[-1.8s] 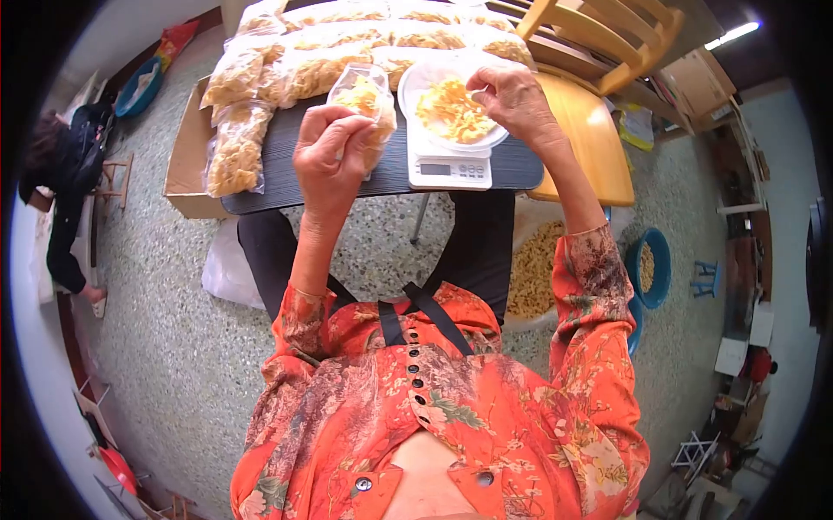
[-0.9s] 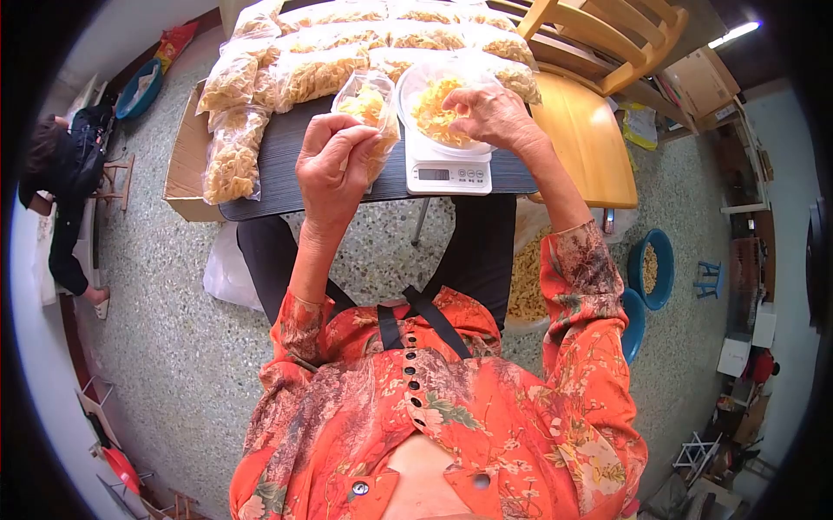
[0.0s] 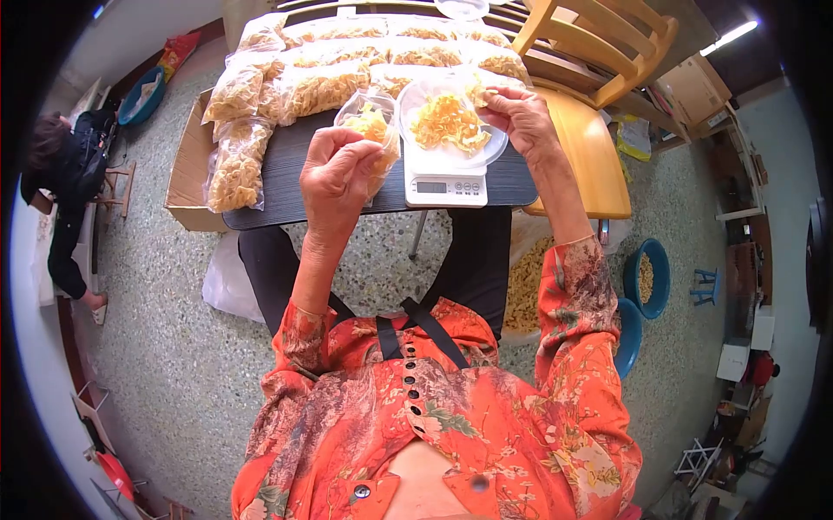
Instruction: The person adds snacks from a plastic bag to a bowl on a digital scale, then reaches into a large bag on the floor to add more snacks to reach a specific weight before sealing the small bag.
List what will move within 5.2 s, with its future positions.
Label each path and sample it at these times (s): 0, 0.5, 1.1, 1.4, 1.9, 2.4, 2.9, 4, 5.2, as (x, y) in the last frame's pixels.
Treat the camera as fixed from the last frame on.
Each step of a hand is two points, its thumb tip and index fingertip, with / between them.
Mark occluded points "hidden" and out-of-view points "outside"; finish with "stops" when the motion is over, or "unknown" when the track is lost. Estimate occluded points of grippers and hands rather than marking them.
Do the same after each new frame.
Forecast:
bunch of yellow snack strips: (476, 95) (384, 120) (356, 136) (435, 128) (435, 128) (448, 129) (468, 98) (361, 132) (440, 130)
left hand: (378, 156)/(376, 145) (378, 156)/(376, 145) (369, 159)/(366, 147) (358, 153)/(356, 145) (372, 153)/(370, 144) (371, 155)/(369, 146) (377, 154)/(376, 144) (370, 159)/(365, 149) (363, 158)/(361, 149)
right hand: (483, 91)/(481, 90) (380, 117)/(375, 113) (372, 140)/(361, 136) (441, 109)/(439, 102) (442, 140)/(425, 119) (445, 115)/(441, 111) (476, 82)/(475, 81) (371, 140)/(371, 139) (464, 119)/(456, 105)

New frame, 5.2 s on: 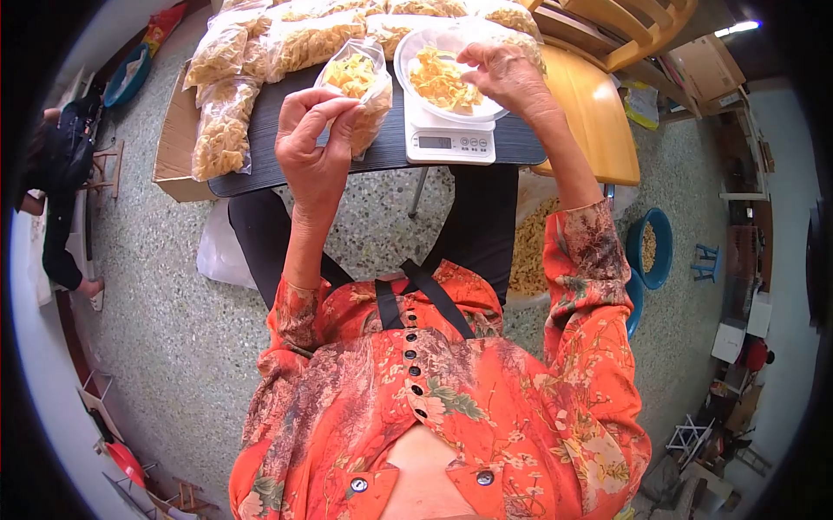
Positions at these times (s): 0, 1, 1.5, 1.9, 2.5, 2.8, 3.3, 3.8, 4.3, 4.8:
small clear plastic snack bag: (358, 94) (371, 88) (371, 83) (362, 92) (348, 91) (361, 91) (365, 89) (368, 90) (370, 90) (372, 83)
bunch of yellow snack strips: (442, 82) (456, 62) (473, 25) (359, 71) (351, 78) (361, 83) (405, 84) (437, 87) (435, 86) (399, 52)
left hand: (356, 112)/(354, 101) (375, 110)/(373, 99) (386, 107)/(384, 96) (375, 113)/(370, 103) (380, 117)/(377, 108) (373, 115)/(370, 105) (377, 115)/(373, 102) unknown
right hand: (470, 70)/(461, 56) (463, 55)/(461, 52) (490, 18)/(487, 12) (373, 63)/(371, 60) (362, 87)/(364, 81) (370, 78)/(370, 75) (378, 66)/(387, 61) (461, 104)/(450, 79) (460, 75)/(457, 73) (401, 53)/(397, 46)

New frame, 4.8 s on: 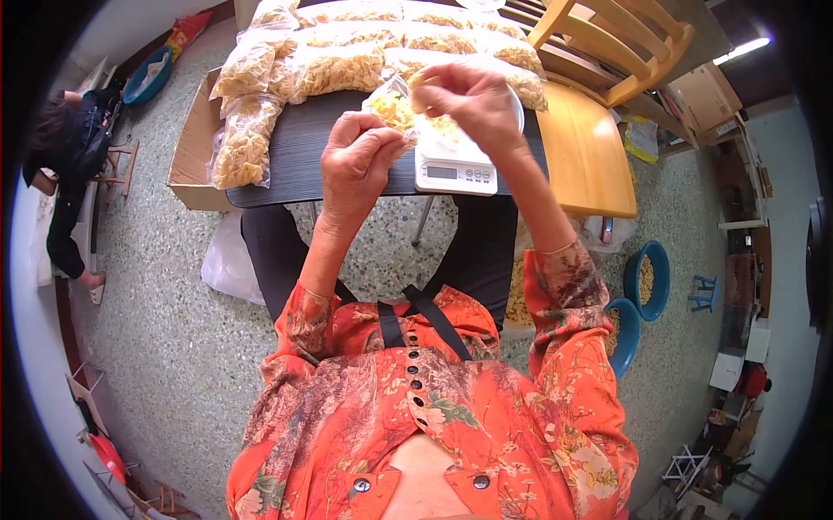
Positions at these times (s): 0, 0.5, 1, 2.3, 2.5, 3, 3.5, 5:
bunch of yellow snack strips: (416, 88) (381, 115) (384, 113) (442, 124) (439, 119) (486, 75) (380, 105) (445, 128)
left hand: (400, 143)/(397, 134) (388, 141)/(385, 131) (399, 147)/(396, 139) (384, 135)/(382, 127) (384, 136)/(382, 128) (390, 136)/(387, 129) (382, 136)/(380, 128) (374, 134)/(369, 125)
right hand: (418, 90)/(415, 83) (398, 129)/(385, 115) (384, 115)/(387, 108) (444, 124)/(439, 113) (445, 116)/(444, 109) (489, 69)/(484, 69) (389, 103)/(388, 91) (459, 118)/(455, 104)

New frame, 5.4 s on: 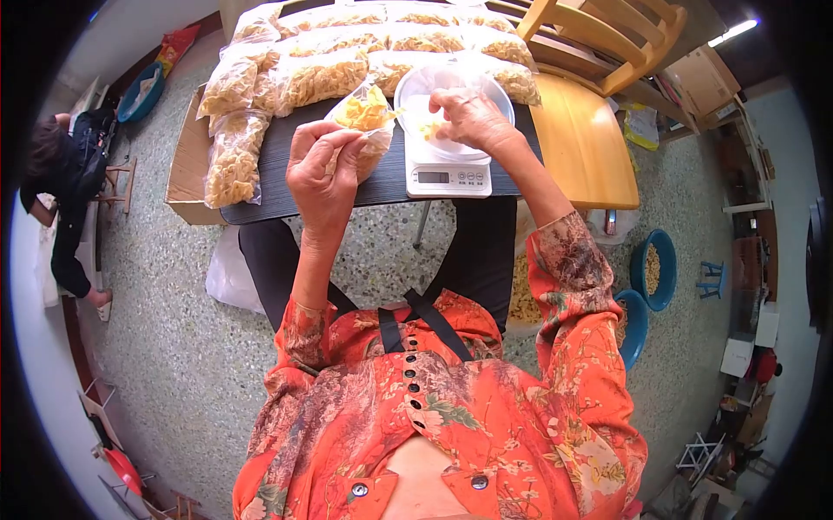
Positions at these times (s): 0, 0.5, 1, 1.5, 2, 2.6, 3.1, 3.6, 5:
small clear plastic snack bag: (366, 126) (367, 125) (368, 124) (368, 123) (357, 127) (356, 128) (351, 124) (346, 126) (343, 135)
bunch of yellow snack strips: (431, 130) (429, 123) (432, 122) (399, 119) (353, 116) (350, 112) hidden hidden hidden
right hand: (438, 130)/(436, 109) (428, 136)/(423, 107) (431, 125)/(430, 118) (442, 103)/(443, 99) (357, 110)/(359, 97) (357, 108)/(360, 98) (376, 107)/(374, 100) (385, 88)/(386, 86) (371, 113)/(377, 117)

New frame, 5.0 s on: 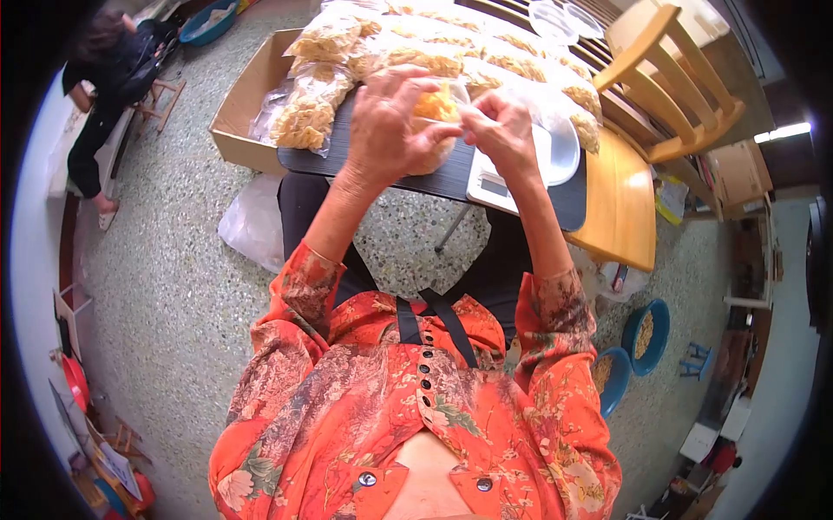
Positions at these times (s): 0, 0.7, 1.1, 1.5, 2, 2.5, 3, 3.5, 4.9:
small clear plastic snack bag: (435, 125) (438, 132) (441, 128) (442, 127) (445, 132) (440, 128) (439, 126) (419, 207) (416, 222)
left hand: (456, 130)/(435, 88) (439, 126)/(428, 109) (444, 128)/(434, 109) (452, 121)/(456, 109) (448, 109)/(445, 102) (438, 100)/(440, 90) (433, 130)/(427, 120) (397, 215)/(396, 206) (405, 222)/(407, 213)
right hand: (465, 115)/(468, 120) (469, 100)/(469, 112) (468, 97)/(464, 111) (471, 98)/(467, 110) (472, 101)/(470, 114) (468, 98)/(463, 110) (472, 103)/(466, 117) (445, 205)/(444, 213) (430, 228)/(432, 210)

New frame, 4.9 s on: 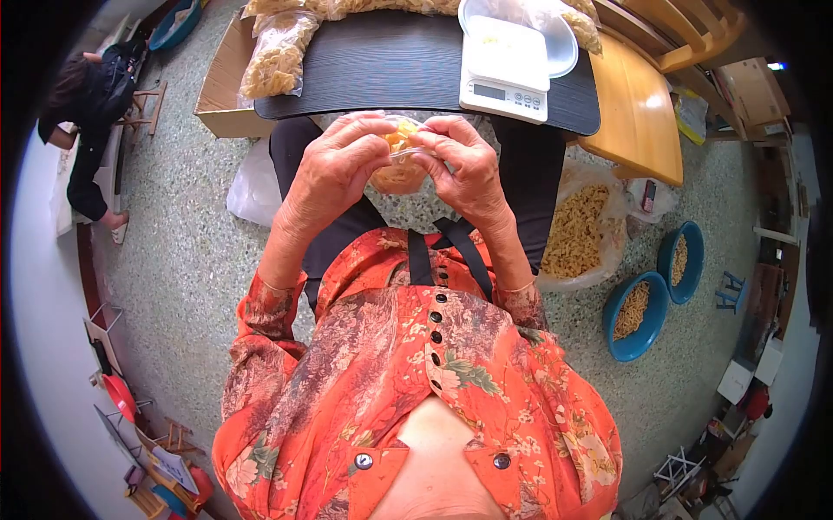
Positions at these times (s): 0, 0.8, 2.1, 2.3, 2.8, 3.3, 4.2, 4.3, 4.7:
small clear plastic snack bag: (400, 155) (407, 163) (385, 156) (386, 155) (390, 167) (384, 194) (446, 196) stops
left hand: (385, 157)/(385, 146) (385, 157)/(401, 134) (416, 198)/(399, 137) (411, 190)/(403, 142) (413, 213)/(401, 133) (389, 198)/(389, 164) (425, 182)/(426, 176) stops
right hand: (419, 159)/(416, 137) (426, 168)/(415, 145) (408, 149)/(411, 143) (400, 160)/(411, 129) (400, 149)/(407, 142) (387, 183)/(402, 176) (574, 197)/(579, 195) (563, 216)/(568, 214) (562, 213)/(578, 205)

